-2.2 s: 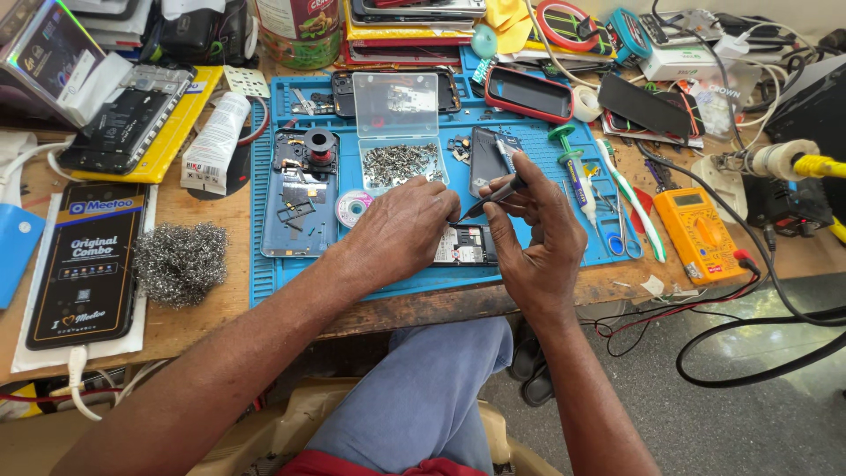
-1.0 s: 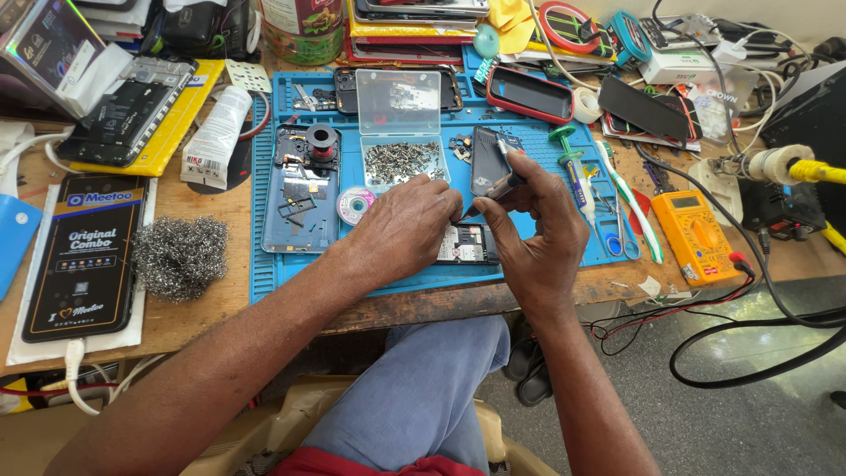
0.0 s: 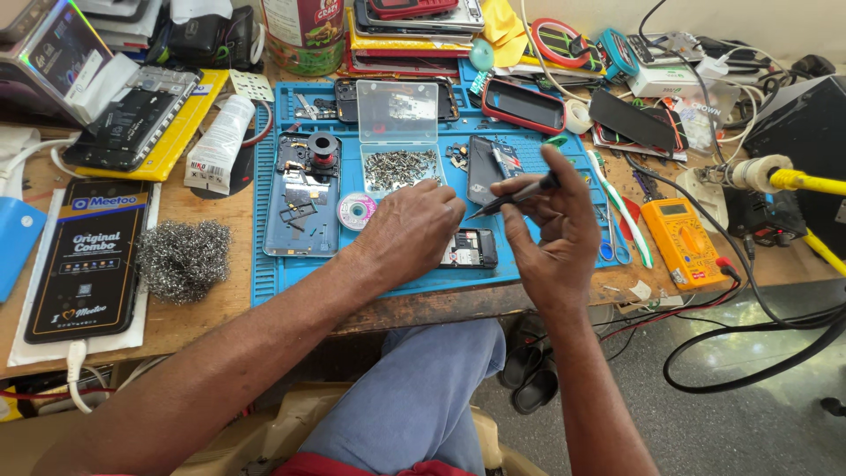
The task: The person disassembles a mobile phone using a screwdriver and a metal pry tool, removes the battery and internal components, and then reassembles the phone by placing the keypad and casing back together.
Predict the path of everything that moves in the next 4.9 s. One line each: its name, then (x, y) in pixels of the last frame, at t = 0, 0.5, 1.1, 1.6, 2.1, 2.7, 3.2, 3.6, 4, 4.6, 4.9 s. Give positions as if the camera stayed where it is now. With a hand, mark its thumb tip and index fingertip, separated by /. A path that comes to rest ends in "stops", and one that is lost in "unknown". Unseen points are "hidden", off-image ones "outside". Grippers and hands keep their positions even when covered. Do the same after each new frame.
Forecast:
black and silver precision screwdriver: (514, 197) (542, 222) (495, 241) (495, 245) (481, 241) (486, 227) (486, 220) (499, 223) (500, 225) (487, 240) (490, 238)
left hand: (449, 224)/(447, 221) (452, 221)/(454, 213) (440, 279)/(447, 230) (437, 277)/(442, 234) (449, 278)/(463, 249) (478, 262)/(499, 189) (482, 261)/(499, 199) (482, 259)/(502, 199) (487, 259)/(505, 202) (448, 273)/(452, 260) (456, 265)/(452, 255)
right hand: (504, 208)/(552, 146) (524, 231)/(584, 186) (487, 251)/(517, 198) (467, 254)/(507, 213) (475, 251)/(483, 199) (475, 241)/(492, 183) (474, 247)/(493, 184) (481, 240)/(501, 178) (487, 245)/(506, 179) (484, 251)/(498, 193) (481, 254)/(498, 190)

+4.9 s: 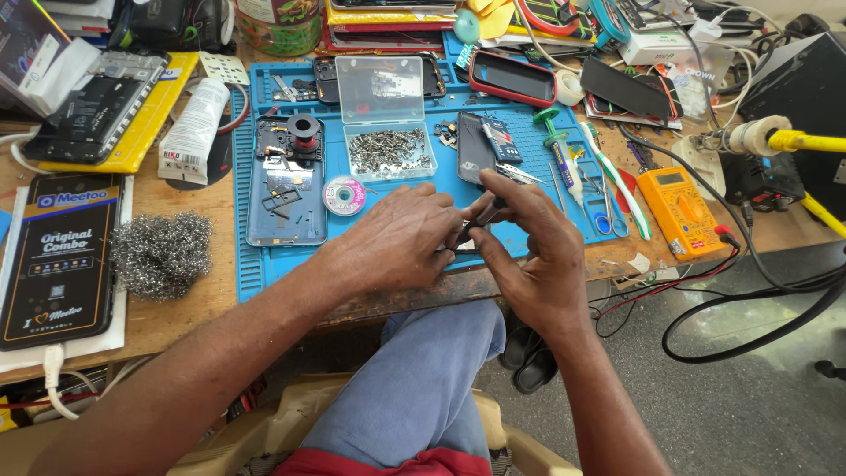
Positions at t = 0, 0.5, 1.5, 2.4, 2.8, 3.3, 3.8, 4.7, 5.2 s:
black and silver precision screwdriver: (477, 221) (470, 227) (503, 217) (582, 232) (549, 216) (517, 221) (515, 221) hidden hidden
small black opened phone body: (455, 243) (450, 241) (457, 236) (432, 225) (451, 233) (443, 236) (445, 239) (458, 235) (436, 250)
left hand: (445, 251)/(440, 242) (439, 257)/(450, 224) (440, 253)/(439, 247) (406, 176)/(418, 175) (448, 252)/(459, 212) (435, 261)/(468, 231) (437, 263)/(468, 234) (433, 264)/(472, 235) (454, 239)/(460, 213)
right hand: (469, 238)/(482, 170) (467, 244)/(475, 174) (494, 236)/(535, 165) (563, 245)/(647, 183) (534, 230)/(594, 175) (503, 237)/(544, 180) (496, 237)/(534, 180) (500, 236)/(514, 185) (518, 234)/(549, 193)

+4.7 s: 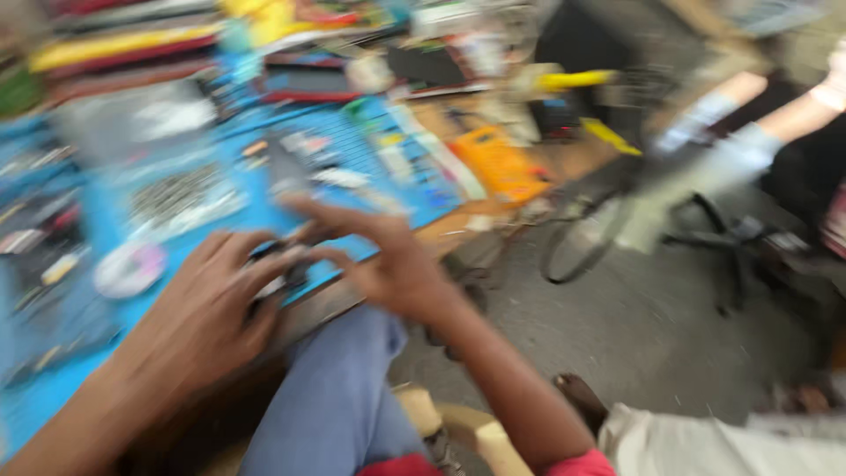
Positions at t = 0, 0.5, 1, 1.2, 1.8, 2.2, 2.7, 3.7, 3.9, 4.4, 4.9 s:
black and silver precision screwdriver: hidden hidden hidden hidden hidden (296, 245) (309, 233) (402, 215) (429, 218) (434, 218) (437, 222)
small black opened phone body: (275, 275) (280, 291) (257, 274) (248, 266) (238, 278) (225, 296) (225, 296) hidden hidden (279, 282) (270, 284)
left hand: (269, 311)/(300, 265) (304, 268)/(302, 239) (277, 274)/(276, 252) (272, 275)/(264, 242) (305, 269)/(300, 227) (315, 266)/(314, 217) (318, 268)/(303, 217) (292, 275)/(301, 278) (298, 266)/(301, 258) (292, 269)/(304, 269) (304, 265)/(300, 264)
right hand: (312, 263)/(295, 210) (321, 258)/(321, 211) (305, 257)/(305, 218) (313, 255)/(320, 213) (301, 252)/(269, 189) (305, 248)/(286, 187) (305, 259)/(294, 174) (390, 234)/(446, 156) (412, 236)/(478, 167) (418, 238)/(480, 168) (420, 238)/(485, 169)

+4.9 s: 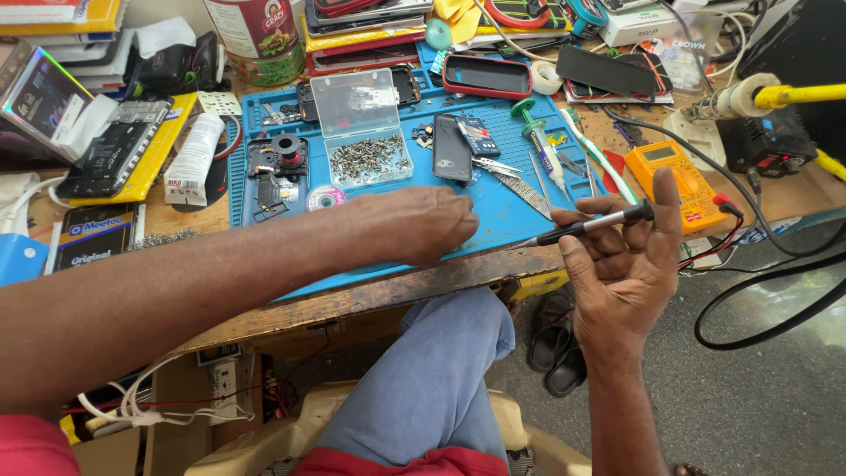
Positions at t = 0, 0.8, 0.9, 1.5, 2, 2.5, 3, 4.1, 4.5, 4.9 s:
black and silver precision screwdriver: (590, 226) (498, 222) (496, 220) (460, 228) (456, 221) (455, 220) (473, 233) (457, 203) (452, 205) (444, 199)
small black opened phone body: (427, 242) (416, 241) (414, 241) (404, 243) (402, 241) (400, 240) (393, 247) (369, 246) (382, 244) (385, 245)
left hand: (448, 240)/(444, 238) (427, 265)/(435, 223) (426, 265)/(434, 222) (418, 259)/(430, 226) (422, 259)/(431, 233) (419, 258)/(429, 228) (410, 265)/(421, 233) (388, 270)/(391, 218) (394, 276)/(410, 222) (396, 277)/(409, 225)
right hand: (567, 239)/(664, 181) (485, 236)/(542, 173) (482, 235)/(536, 172) (452, 250)/(443, 236) (449, 248)/(449, 235) (447, 251)/(446, 237) (454, 248)/(448, 233) (453, 183)/(439, 145) (454, 212)/(470, 159) (444, 207)/(458, 154)

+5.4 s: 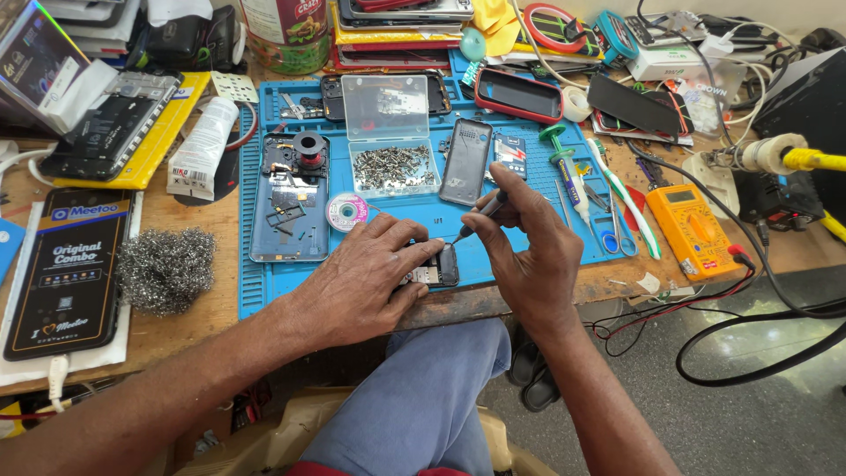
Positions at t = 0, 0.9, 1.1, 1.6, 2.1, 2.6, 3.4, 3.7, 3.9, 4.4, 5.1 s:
small black opened phone body: (427, 267) (420, 269) (418, 267) (418, 267) (419, 278) (422, 287) (440, 264) (440, 264) (440, 264) (456, 252) (441, 237)
left hand: (424, 291)/(440, 243) (422, 293)/(434, 225) (420, 291)/(431, 223) (417, 291)/(428, 225) (421, 301)/(430, 234) (424, 296)/(440, 237) (453, 220)/(462, 182) (467, 232)/(479, 189) (464, 240)/(477, 200) (461, 274)/(461, 239) (459, 276)/(452, 246)
right hand: (466, 217)/(499, 165) (460, 211)/(472, 150) (462, 213)/(478, 147) (461, 212)/(471, 147) (474, 218)/(475, 160) (482, 215)/(490, 151) (455, 211)/(468, 150) (465, 216)/(476, 156) (468, 226)/(477, 170) (480, 249)/(503, 186) (475, 232)/(497, 162)

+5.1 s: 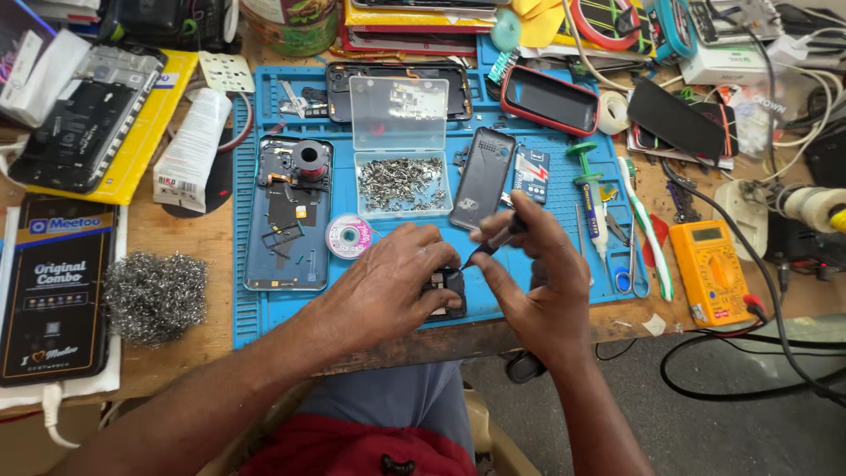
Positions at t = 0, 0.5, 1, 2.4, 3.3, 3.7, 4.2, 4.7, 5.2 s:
black and silver precision screwdriver: (493, 242) (534, 232) (572, 261) (502, 259) (492, 260) (499, 254) (502, 260) (505, 258) (532, 249)
small black opened phone body: (440, 292) (444, 290) (455, 313) (453, 307) (446, 309) (446, 309) (444, 310) (446, 312) (440, 318)
left hand: (456, 305)/(453, 269) (455, 299)/(461, 265) (456, 270)/(450, 269) (462, 304)/(454, 270) (458, 302)/(456, 271) (460, 303)/(456, 273) (459, 300)/(455, 274) (459, 302)/(456, 274) (458, 276)/(466, 260)
right hand: (480, 262)/(517, 193) (506, 256)/(584, 181) (547, 271)/(655, 227) (474, 272)/(528, 224) (483, 277)/(511, 224) (479, 274)/(518, 218) (478, 273)/(526, 225) (479, 276)/(520, 221) (512, 266)/(589, 214)

